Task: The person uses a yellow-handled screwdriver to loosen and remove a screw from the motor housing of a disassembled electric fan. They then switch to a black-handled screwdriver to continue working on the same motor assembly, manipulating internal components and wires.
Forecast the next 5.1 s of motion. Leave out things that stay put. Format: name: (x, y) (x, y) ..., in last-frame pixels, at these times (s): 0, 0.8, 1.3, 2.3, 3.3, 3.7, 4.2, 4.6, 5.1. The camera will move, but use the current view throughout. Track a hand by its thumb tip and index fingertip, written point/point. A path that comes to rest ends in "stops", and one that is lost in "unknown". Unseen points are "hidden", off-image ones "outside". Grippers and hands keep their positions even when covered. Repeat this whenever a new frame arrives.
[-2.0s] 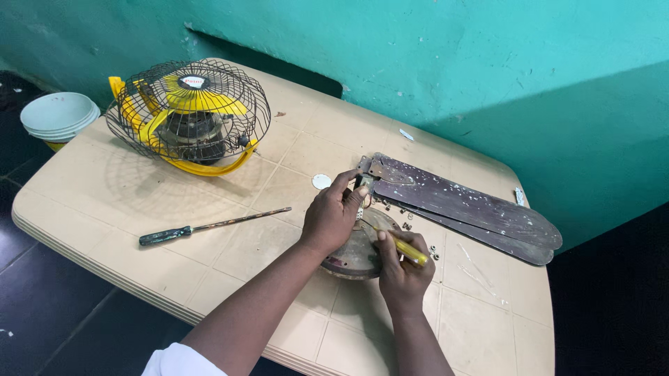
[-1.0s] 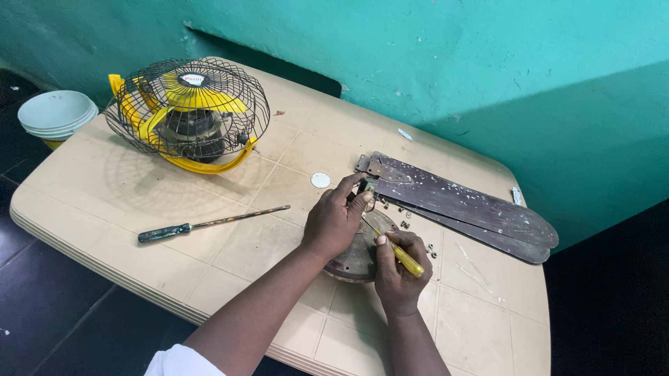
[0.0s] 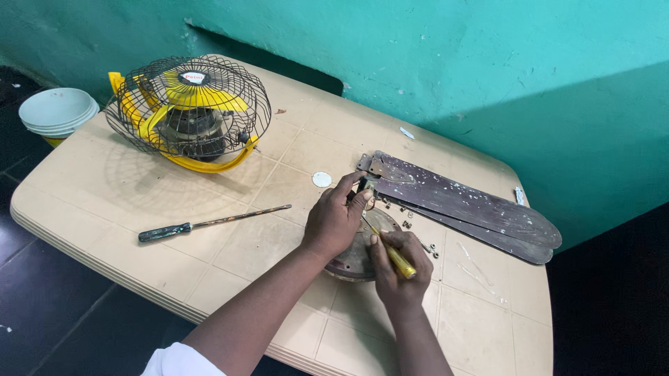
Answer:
yellow-handled screwdriver: (390, 251) (432, 247) (431, 248) (451, 252) (424, 264) (453, 246) (445, 243) (420, 243) (424, 245)
long black-handled screwdriver: (212, 222) (212, 222) (212, 222) (212, 222) (212, 222) (212, 222) (212, 222) (219, 227) (237, 236)
round metal fan motor housing: (360, 244) (362, 250) (360, 259) stops
left hand: (368, 194)/(360, 173) (369, 211)/(360, 184) (373, 237)/(372, 202) (347, 267)/(345, 239) (339, 255)/(332, 228) (324, 242)/(315, 221) (275, 224)/(272, 210) (266, 225)/(267, 218) (278, 221)/(284, 209)
right hand: (377, 238)/(383, 238) (423, 235)/(424, 240) (423, 233)/(421, 242) (449, 236)/(447, 251) (412, 260)/(421, 269) (448, 232)/(443, 237) (443, 243)/(448, 224) (423, 252)/(420, 228) (432, 244)/(432, 227)

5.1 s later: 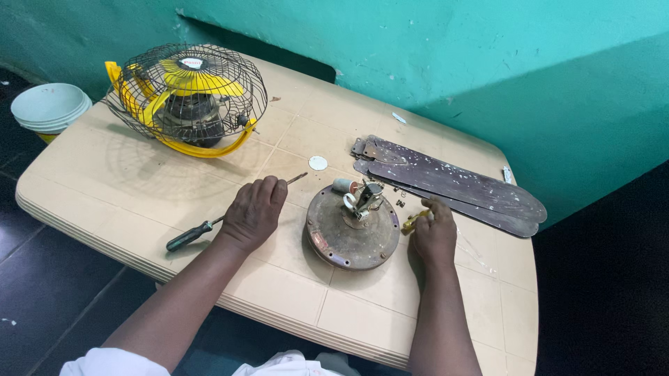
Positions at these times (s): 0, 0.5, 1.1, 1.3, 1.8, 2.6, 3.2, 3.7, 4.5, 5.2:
yellow-handled screwdriver: (416, 218) (429, 217) (426, 226) (418, 221) (417, 230) (422, 227) stops
long black-handled screwdriver: (236, 212) (270, 202) (282, 187) (287, 188) (286, 186) (363, 234) (452, 252) (456, 230) (436, 224) (433, 224)
left hand: (275, 197)/(281, 185) (303, 182)/(306, 162) (303, 180)/(298, 170) (306, 185)/(301, 175) (302, 188)/(301, 179) (306, 178)/(315, 186) (372, 260)/(370, 235) (389, 260)/(406, 247) (396, 245)/(410, 236) (397, 248)/(410, 242)
right hand: (424, 218)/(424, 203) (421, 215)/(423, 204) (429, 212)/(435, 212) (415, 218)/(423, 213) (426, 205)/(429, 204) (395, 268)/(400, 247) (534, 250)/(487, 221) (504, 204)/(498, 195) (471, 186)/(480, 166) (471, 192)/(473, 169)

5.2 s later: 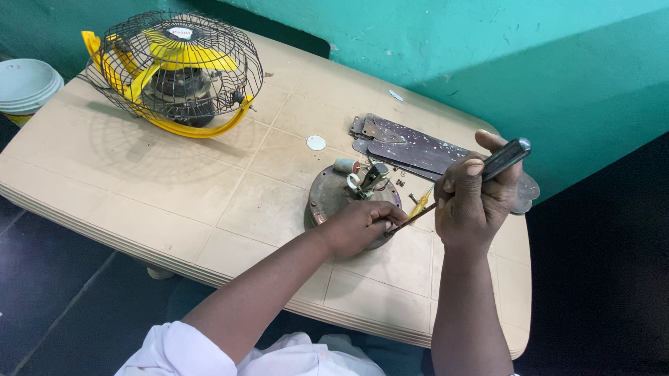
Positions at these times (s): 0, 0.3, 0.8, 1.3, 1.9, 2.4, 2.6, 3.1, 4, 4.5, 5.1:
left hand: (394, 226)/(406, 219) (393, 227)/(406, 221) (395, 225)/(405, 222) (395, 226)/(406, 223) (391, 226)/(407, 226) (393, 230)/(407, 227) (401, 233)/(410, 230) (407, 234)/(411, 228) (407, 232)/(406, 227) (407, 226)/(407, 222) (404, 235)/(406, 231)
right hand: (475, 165)/(477, 142) (482, 167)/(482, 146) (486, 169)/(487, 143) (487, 176)/(483, 155) (481, 188)/(483, 168) (485, 181)/(484, 158) (477, 186)/(471, 175) (525, 181)/(469, 189) (506, 168)/(461, 172) (493, 163)/(447, 179) (519, 177)/(462, 191)

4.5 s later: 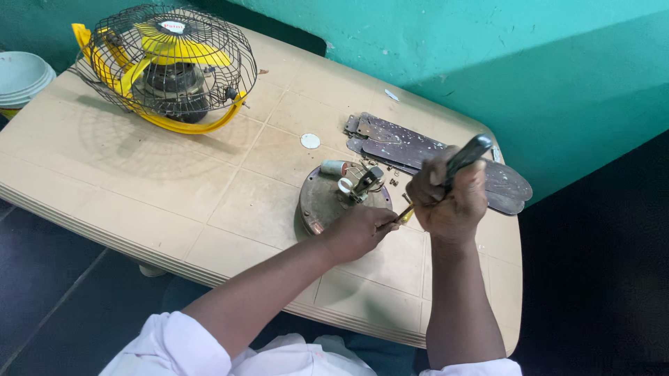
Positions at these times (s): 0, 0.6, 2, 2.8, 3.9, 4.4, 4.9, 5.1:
long black-handled screwdriver: (428, 192) (440, 202) (435, 193) (433, 198) (427, 190) (425, 192) (426, 185) (439, 189)
left hand: (399, 226)/(399, 222) (396, 235)/(397, 231) (399, 227)/(399, 223) (391, 228)/(400, 228) (396, 228)/(393, 219) (398, 225)/(391, 221) (392, 221)/(395, 206) (377, 187)/(364, 150)
right hand: (485, 165)/(439, 179) (510, 179)/(454, 192) (496, 171)/(444, 180) (453, 189)/(452, 168) (462, 177)/(429, 176) (478, 173)/(427, 185) (457, 171)/(431, 161) (480, 179)/(447, 173)

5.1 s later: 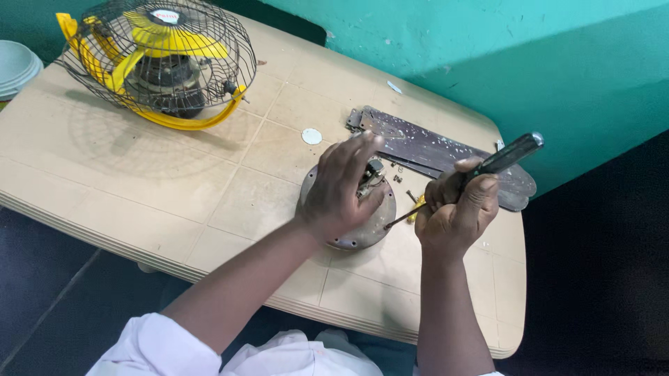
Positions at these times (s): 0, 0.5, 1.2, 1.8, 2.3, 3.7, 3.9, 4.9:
long black-handled screwdriver: (447, 191) (430, 181) (428, 165) (428, 135) hidden (437, 130) (437, 130) (423, 125)
round metal fan motor housing: (348, 205) (347, 206) (358, 207) (346, 209) (346, 211) (340, 215) (337, 216) (334, 218)
left hand: (383, 187)/(370, 150) (387, 179)/(380, 157) (406, 165)/(389, 112) (474, 94)/(470, 98) (483, 112)/(473, 108) (511, 88)/(479, 116) (498, 84)/(470, 110) (474, 62)/(448, 89)
right hand: (492, 182)/(457, 174) (475, 163)/(430, 164) (469, 144)/(425, 152) (401, 186)/(380, 194) (393, 193)/(382, 187) (389, 190)/(371, 189) (380, 193)/(370, 187) (358, 203)/(360, 188)

